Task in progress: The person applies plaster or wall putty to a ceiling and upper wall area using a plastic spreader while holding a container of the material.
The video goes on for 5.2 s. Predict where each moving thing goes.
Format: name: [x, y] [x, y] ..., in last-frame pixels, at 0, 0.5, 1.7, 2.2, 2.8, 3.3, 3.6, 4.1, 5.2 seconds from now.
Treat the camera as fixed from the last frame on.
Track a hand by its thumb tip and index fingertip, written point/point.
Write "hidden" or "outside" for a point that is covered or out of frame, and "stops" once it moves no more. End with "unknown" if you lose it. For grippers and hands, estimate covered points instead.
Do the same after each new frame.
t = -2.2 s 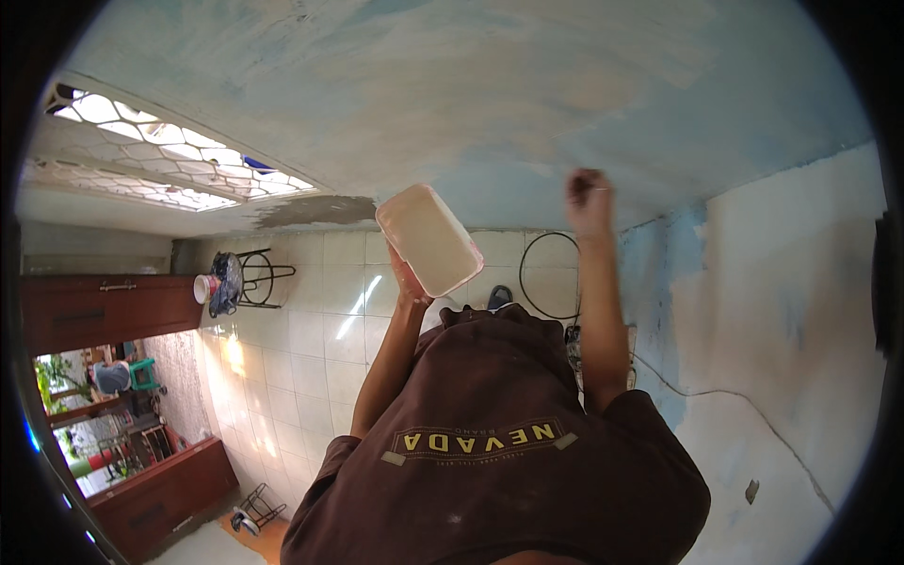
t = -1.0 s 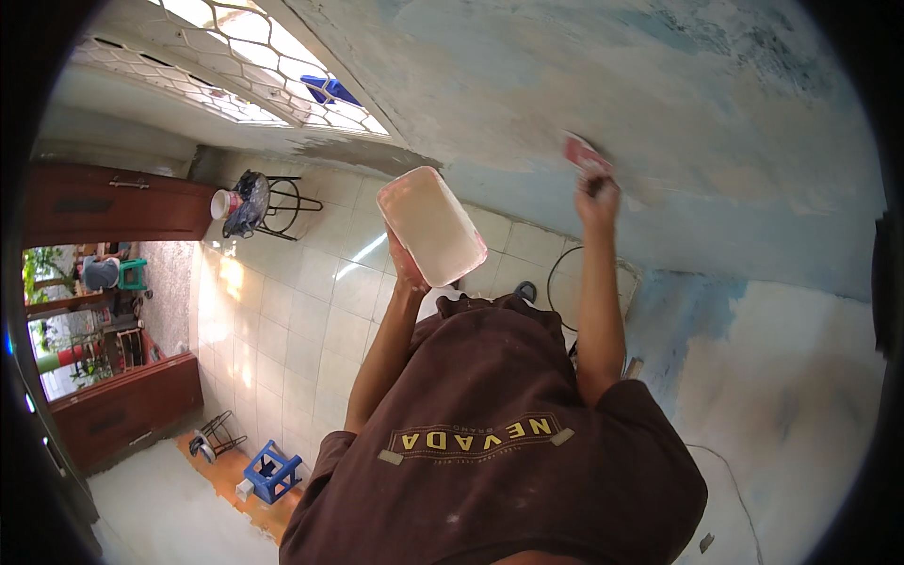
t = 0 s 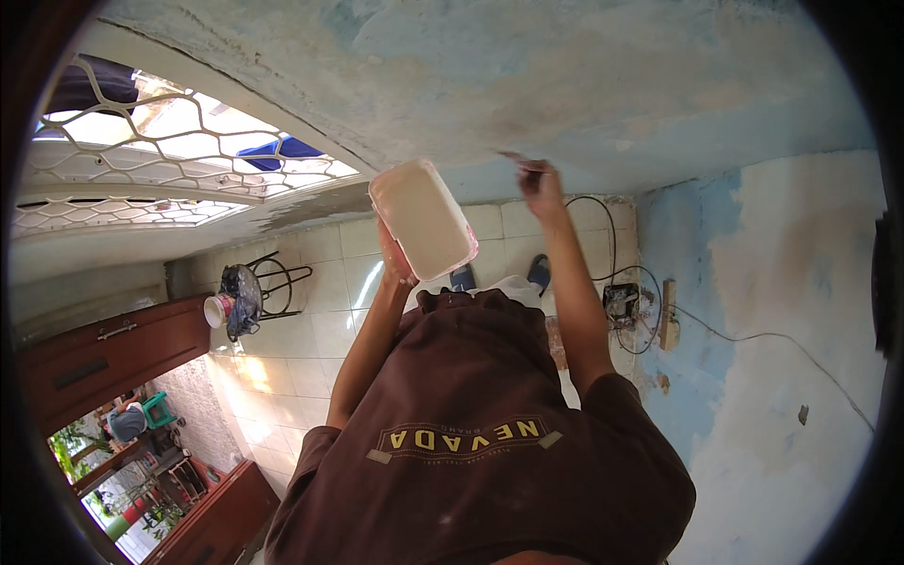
pink rectangular putty container: [424, 219] [418, 219] [500, 216] [545, 210] [558, 217] [567, 217] [561, 212] [560, 216] [484, 230]
red plastic putty spreader: [518, 161] [634, 156] [615, 130] [631, 161] [642, 175] [747, 133] [664, 88] [652, 143] [520, 176]
left hand: [378, 211]/[412, 194] [375, 211]/[408, 194] [462, 212]/[485, 193] [512, 205]/[533, 186] [523, 215]/[543, 196] [535, 213]/[552, 192] [526, 207]/[548, 187] [524, 213]/[543, 190] [446, 223]/[477, 204]
right hand: [529, 161]/[525, 159] [635, 151]/[621, 131] [633, 131]/[622, 123] [648, 153]/[641, 154] [647, 167]/[640, 167] [750, 146]/[747, 140] [694, 102]/[689, 91] [667, 145]/[660, 146] [537, 168]/[531, 169]

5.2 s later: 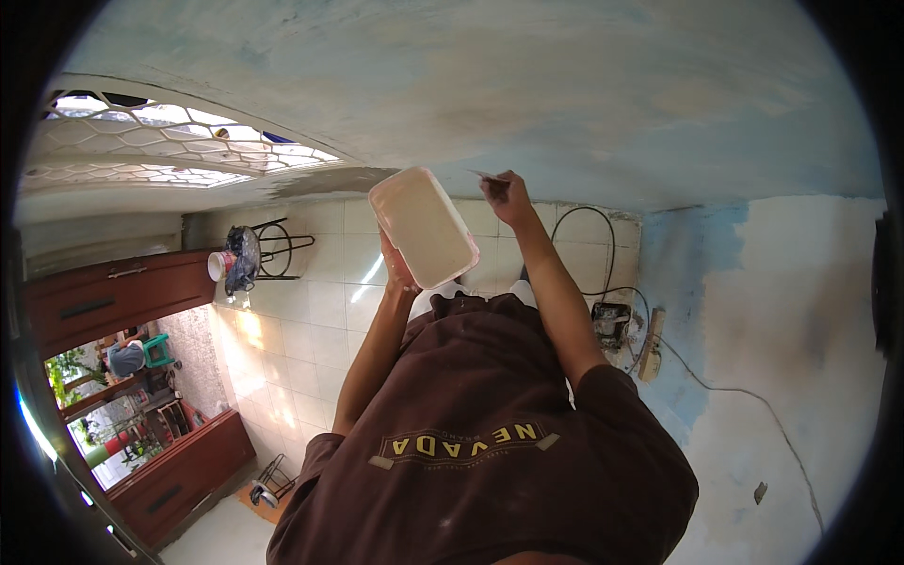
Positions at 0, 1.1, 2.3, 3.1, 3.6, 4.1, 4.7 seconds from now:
pink rectangular putty container: [424, 227] [418, 206] [410, 220] [358, 243] [366, 234] [362, 247] [365, 244]
red plastic putty spreader: [489, 178] [416, 210] [462, 233] [569, 154] [511, 149] [426, 152] [450, 174]
left hand: [387, 217]/[422, 202] [389, 176]/[432, 176] [378, 192]/[412, 191] [329, 233]/[355, 224] [337, 225]/[364, 213] [330, 237]/[357, 221] [339, 233]/[378, 217]
right hand: [508, 172]/[501, 172] [421, 220]/[436, 198] [478, 251]/[469, 236] [575, 162]/[574, 161] [528, 156]/[517, 144] [447, 159]/[445, 156] [472, 173]/[470, 170]

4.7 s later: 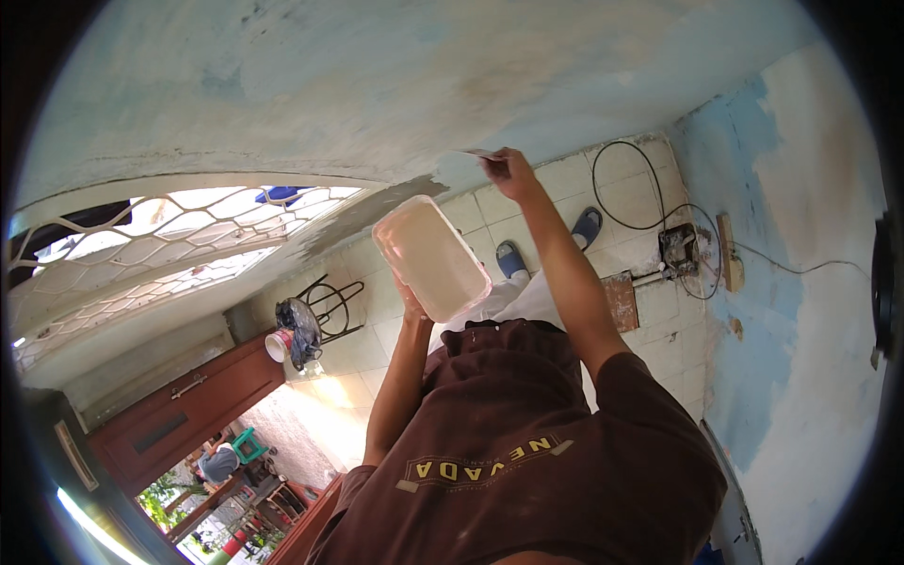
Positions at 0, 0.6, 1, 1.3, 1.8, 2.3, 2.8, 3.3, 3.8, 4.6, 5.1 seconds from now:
pink rectangular putty container: [432, 258] [454, 243] [462, 243] [468, 241] [509, 217] [544, 197] [569, 179] [582, 167] [597, 144] [546, 172] [512, 182]
red plastic putty spreader: [483, 155] [552, 140] [648, 87] [544, 133] [685, 94] [692, 38] [640, 59] [729, 79] [660, 130] [595, 187] [691, 78]
left hand: [399, 257]/[433, 225] [429, 235]/[469, 212] [437, 234]/[476, 209] [440, 231]/[482, 201] [477, 211]/[517, 180] [510, 195]/[543, 159] [539, 182]/[558, 151] [553, 163]/[575, 135] [546, 122]/[588, 100] [491, 141]/[556, 124] [461, 157]/[508, 141]
right hand: [505, 146]/[502, 144] [562, 134]/[563, 135] [650, 85]/[650, 84] [567, 124]/[564, 122] [688, 95]/[681, 88] [706, 43]/[695, 40] [655, 60]/[648, 60] [742, 77]/[730, 73] [670, 135]/[682, 114] [609, 198]/[627, 187] [721, 119]/[717, 96]

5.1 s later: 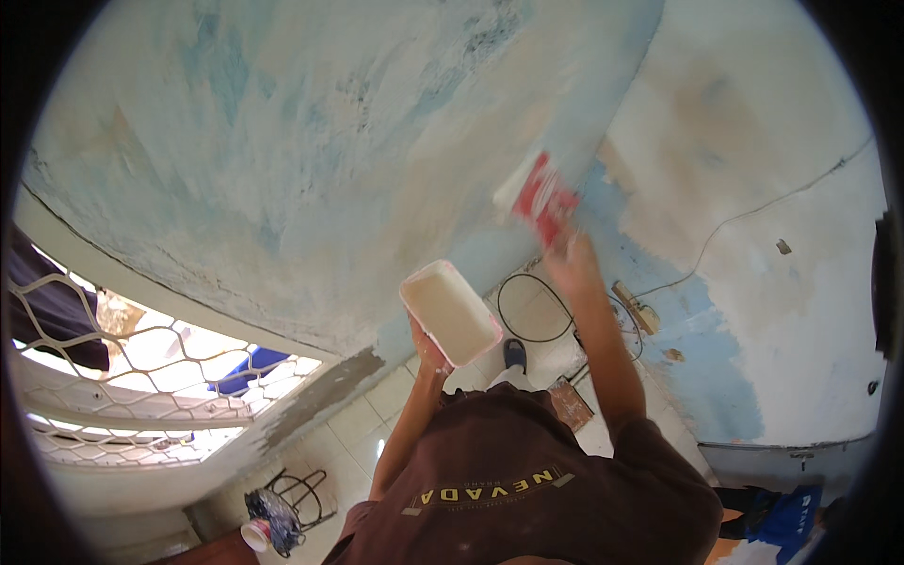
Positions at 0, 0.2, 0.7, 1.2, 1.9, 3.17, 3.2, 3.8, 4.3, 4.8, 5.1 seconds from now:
pink rectangular putty container: [451, 314] [446, 318] [440, 317] [445, 306] [440, 304] [436, 309] [437, 307] [429, 321] [431, 338] [443, 336] [431, 337]
red plastic putty spreader: [537, 196] [609, 73] [554, 99] [461, 143] [578, 118] [604, 27] [598, 25] [449, 298] [449, 318] [501, 296] [550, 130]
left hand: [411, 306]/[439, 287] [405, 311]/[434, 293] [409, 311]/[428, 292] [419, 305]/[433, 287] [414, 305]/[431, 288] [408, 310]/[423, 292] [407, 310]/[423, 291] [399, 316]/[422, 291] [385, 335]/[420, 306] [404, 333]/[432, 312] [401, 333]/[425, 312]
right hand: [561, 209]/[555, 198] [595, 85]/[601, 77] [544, 114]/[551, 97] [471, 155]/[469, 134] [565, 126]/[567, 121] [590, 45]/[604, 28] [575, 41]/[591, 22] [463, 290]/[464, 271] [463, 309]/[466, 299] [517, 309]/[493, 307] [577, 146]/[576, 129]

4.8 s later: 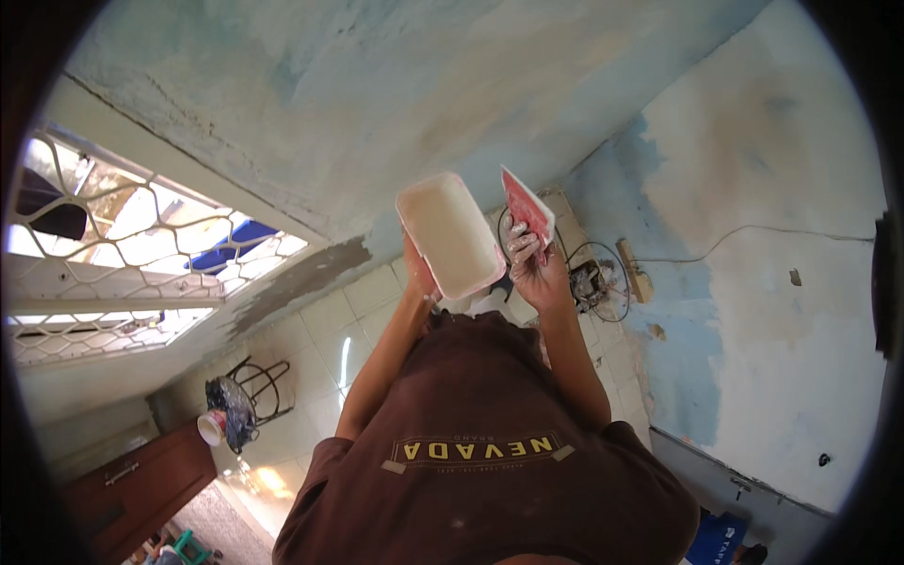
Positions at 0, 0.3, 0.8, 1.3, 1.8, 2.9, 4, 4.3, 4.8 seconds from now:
pink rectangular putty container: [451, 236] [438, 234] [425, 239] [426, 239] [426, 233] [410, 243] [407, 228] [424, 235] [492, 221]
red plastic putty spreader: [527, 208] [630, 58] [406, 49] [388, 50] [424, 31] outside outside [386, 35] [531, 208]
left hand: [410, 224]/[444, 207] [407, 222]/[438, 205] [390, 232]/[418, 211] [392, 233]/[416, 212] [387, 231]/[415, 211] [373, 242]/[403, 216] [372, 227]/[404, 208] [386, 233]/[417, 213] [460, 206]/[496, 186]
right hand: [539, 227]/[514, 217] [654, 84]/[656, 69] [431, 65]/[429, 31] [408, 89]/[402, 57] [424, 65]/[427, 42] [500, 21]/outside outside [426, 63]/[415, 35] [545, 206]/[552, 195]

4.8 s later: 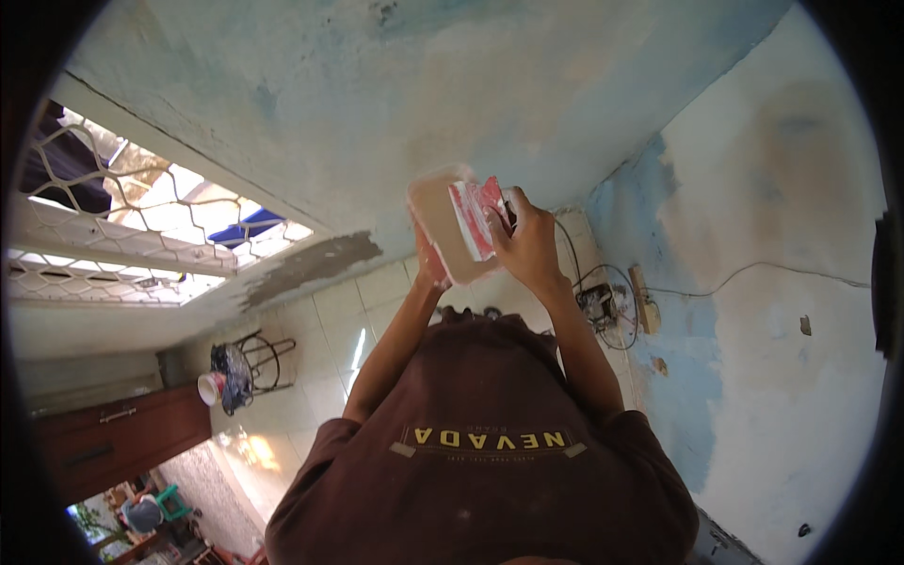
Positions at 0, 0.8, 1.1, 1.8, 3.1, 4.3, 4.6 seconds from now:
pink rectangular putty container: [453, 226] [524, 243] [527, 251] [472, 266] [342, 256] [376, 241] [381, 239]
red plastic putty spreader: [477, 215] [530, 253] [564, 242] [565, 206] outside [360, 4] outside
left hand: [422, 209]/[462, 192] [491, 224]/[528, 214] [498, 229]/[525, 216] [442, 255]/[470, 240] [316, 239]/[342, 225] [340, 232]/[366, 219] [348, 231]/[370, 216]
right hand: [493, 214]/[501, 203] [541, 250]/[553, 251] [589, 244]/[584, 245] [591, 224]/[579, 210] [283, 14]/outside [377, 40]/[362, 9] [498, 5]/outside

